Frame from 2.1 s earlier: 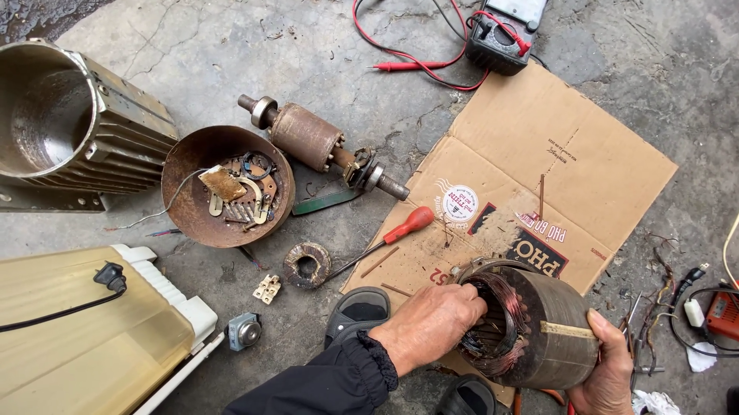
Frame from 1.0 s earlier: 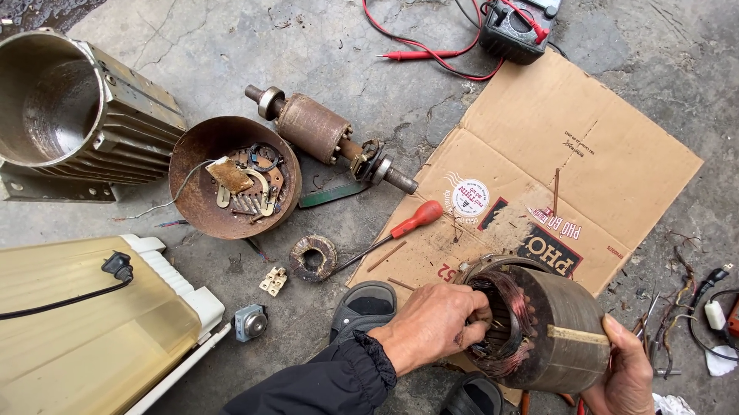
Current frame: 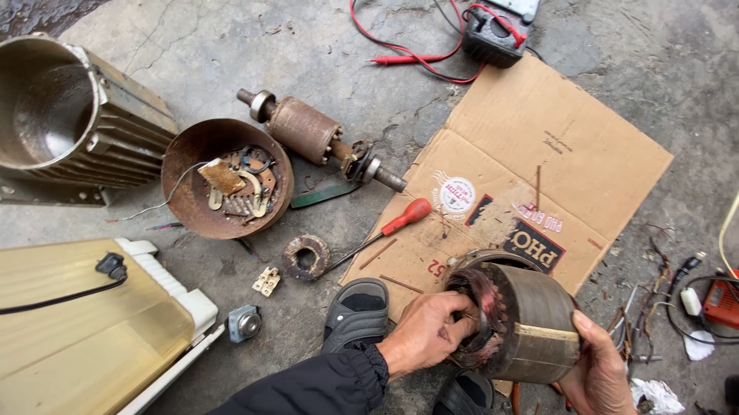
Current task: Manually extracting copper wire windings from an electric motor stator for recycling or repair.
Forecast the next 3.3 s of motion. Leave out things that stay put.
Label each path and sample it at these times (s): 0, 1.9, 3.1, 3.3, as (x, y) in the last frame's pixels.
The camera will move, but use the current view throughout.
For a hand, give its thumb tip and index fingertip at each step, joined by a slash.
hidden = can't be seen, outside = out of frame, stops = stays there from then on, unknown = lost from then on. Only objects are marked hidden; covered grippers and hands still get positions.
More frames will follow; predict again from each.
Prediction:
left hand: (467, 327)/(465, 331) (456, 334)/(457, 331) (458, 342)/(462, 337) (443, 339)/(443, 335)
right hand: (578, 321)/(548, 300) (533, 377)/(511, 366) (534, 347)/(523, 332) (534, 342)/(526, 331)

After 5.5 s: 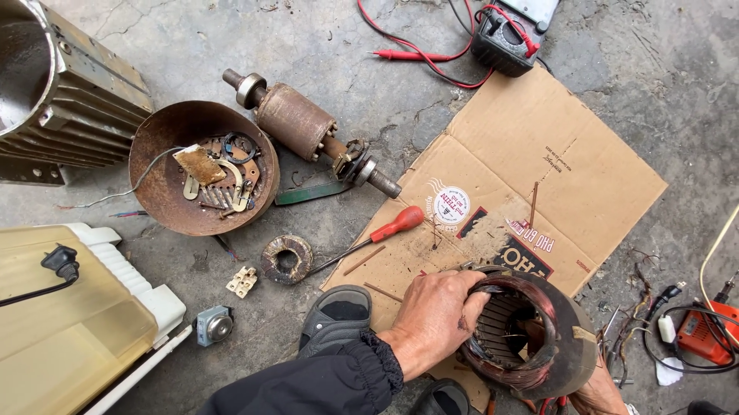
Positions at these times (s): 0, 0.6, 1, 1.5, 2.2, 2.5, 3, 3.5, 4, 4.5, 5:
motor stator with copper windings: (528, 334) (514, 333) (507, 337) (500, 348) (485, 357) (487, 361) (475, 354) (452, 337) (479, 278) (541, 224) (529, 206)
left hand: (476, 296)/(479, 286) (463, 328)/(462, 315) (454, 347)/(451, 337) (454, 345)/(455, 343) (438, 347)/(438, 351) (439, 345)/(440, 351) (418, 317)/(431, 329) (403, 304)/(410, 302) (439, 250)/(433, 253) (519, 212)/(500, 206) (524, 217)/(470, 183)

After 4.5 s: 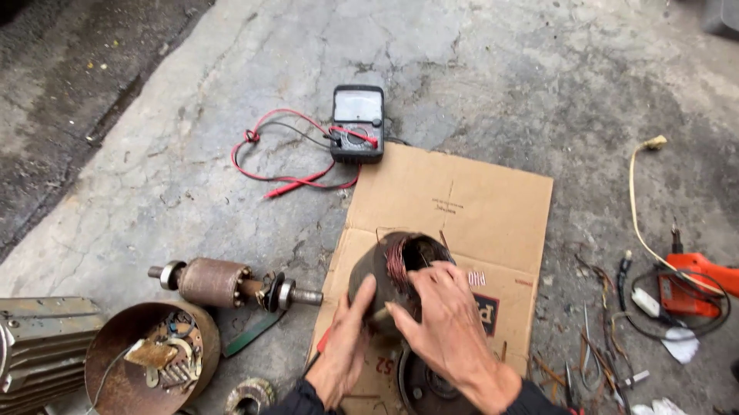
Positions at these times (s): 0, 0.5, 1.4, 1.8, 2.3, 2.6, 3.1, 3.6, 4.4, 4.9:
motor stator with copper windings: (398, 280) (394, 265) (405, 267) (404, 271) (398, 270) (397, 271) (390, 276) (409, 284) (417, 279) (417, 277)
left hand: (367, 283)/(375, 274) (376, 283)/(352, 263) (413, 324)/(372, 227) (423, 325)/(368, 233) (422, 323)/(365, 233) (424, 323)/(365, 236) (424, 326)/(358, 251) (426, 337)/(388, 250) (430, 332)/(398, 243) (429, 332)/(397, 243)
right hand: (396, 310)/(406, 277) (446, 248)/(441, 224) (472, 254)/(476, 257) (535, 251)/(553, 220) (422, 261)/(424, 256) (426, 261)/(427, 261) (415, 270)/(417, 276) (424, 282)/(423, 287) (467, 278)/(484, 308) (462, 263)/(461, 260)

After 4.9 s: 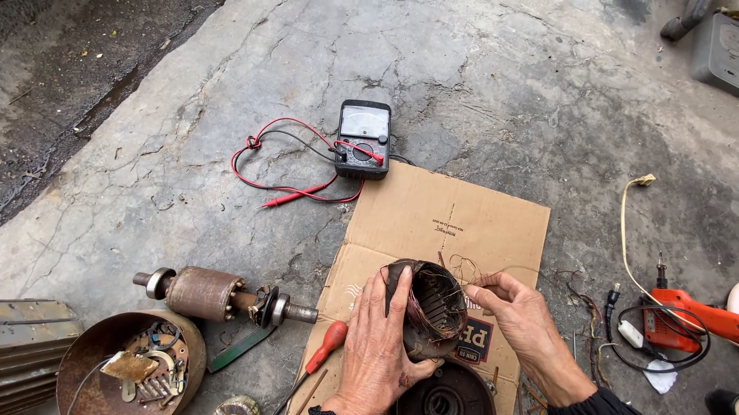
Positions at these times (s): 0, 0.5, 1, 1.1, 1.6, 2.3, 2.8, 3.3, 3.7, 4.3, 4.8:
motor stator with copper windings: (425, 307) (426, 307) (422, 306) (425, 305) (426, 307) (423, 305) (424, 302) (435, 313) (459, 309) (454, 298) (477, 291)
left hand: (435, 365)/(407, 271) (436, 366)/(408, 273) (437, 364)/(397, 270) (438, 365)/(398, 271) (437, 364)/(401, 270) (440, 361)/(401, 271) (436, 356)/(409, 264) (450, 369)/(454, 276) (466, 359)/(441, 271) (435, 337)/(434, 334) (487, 365)/(470, 303)
right hand: (471, 294)/(470, 290) (496, 277)/(494, 283) (567, 264)/(554, 280) (566, 266)/(555, 273) (622, 333)/(604, 305) (445, 278)/(441, 279) (444, 266)/(430, 276) (469, 282)/(463, 295) (502, 277)/(494, 280) (508, 258)/(493, 272) (516, 252)/(505, 254)

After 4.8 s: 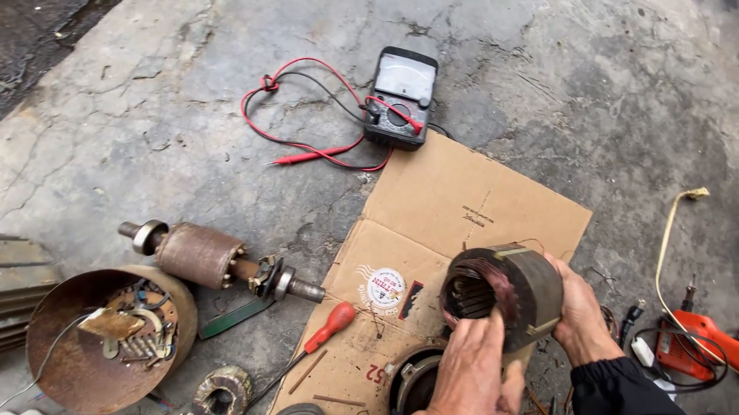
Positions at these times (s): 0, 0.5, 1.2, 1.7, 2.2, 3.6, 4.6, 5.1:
motor stator with copper windings: (502, 296) (504, 297) (505, 295) (505, 298) (503, 306) (477, 302) (487, 294) (487, 294)
left hand: (508, 382)/(499, 312) (451, 358)/(468, 317) (471, 302)/(465, 303) (478, 302)/(473, 306) (461, 299)/(461, 303) (422, 331)/(423, 309) (428, 314)/(430, 299) (447, 321)/(442, 307)
right hand: (550, 259)/(536, 259) (554, 259)/(541, 258) (552, 258)/(538, 255) (552, 263)/(541, 266) (552, 265)/(540, 279) (524, 247)/(525, 279) (537, 244)/(531, 259) (536, 245)/(530, 260)

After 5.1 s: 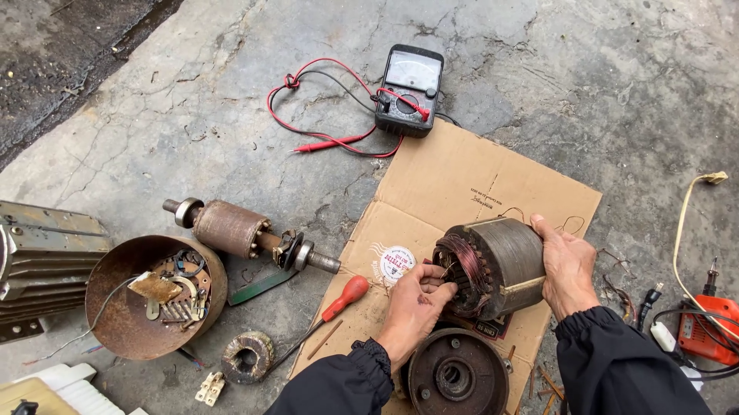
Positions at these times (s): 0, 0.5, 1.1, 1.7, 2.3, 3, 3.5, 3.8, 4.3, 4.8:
left hand: (450, 289)/(446, 279) (437, 274)/(438, 276) (418, 266)/(411, 252) (453, 260)/(443, 270) (449, 266)/(444, 273) (477, 261)/(476, 266) (476, 271)/(470, 279) (471, 266)/(468, 274) (477, 265)/(474, 272) (452, 268)/(461, 271)
right hand: (539, 220)/(536, 236) (540, 219)/(537, 237) (540, 217)/(539, 234) (540, 213)/(538, 225) (567, 219)/(568, 251) (479, 234)/(500, 210) (503, 229)/(503, 216) stops

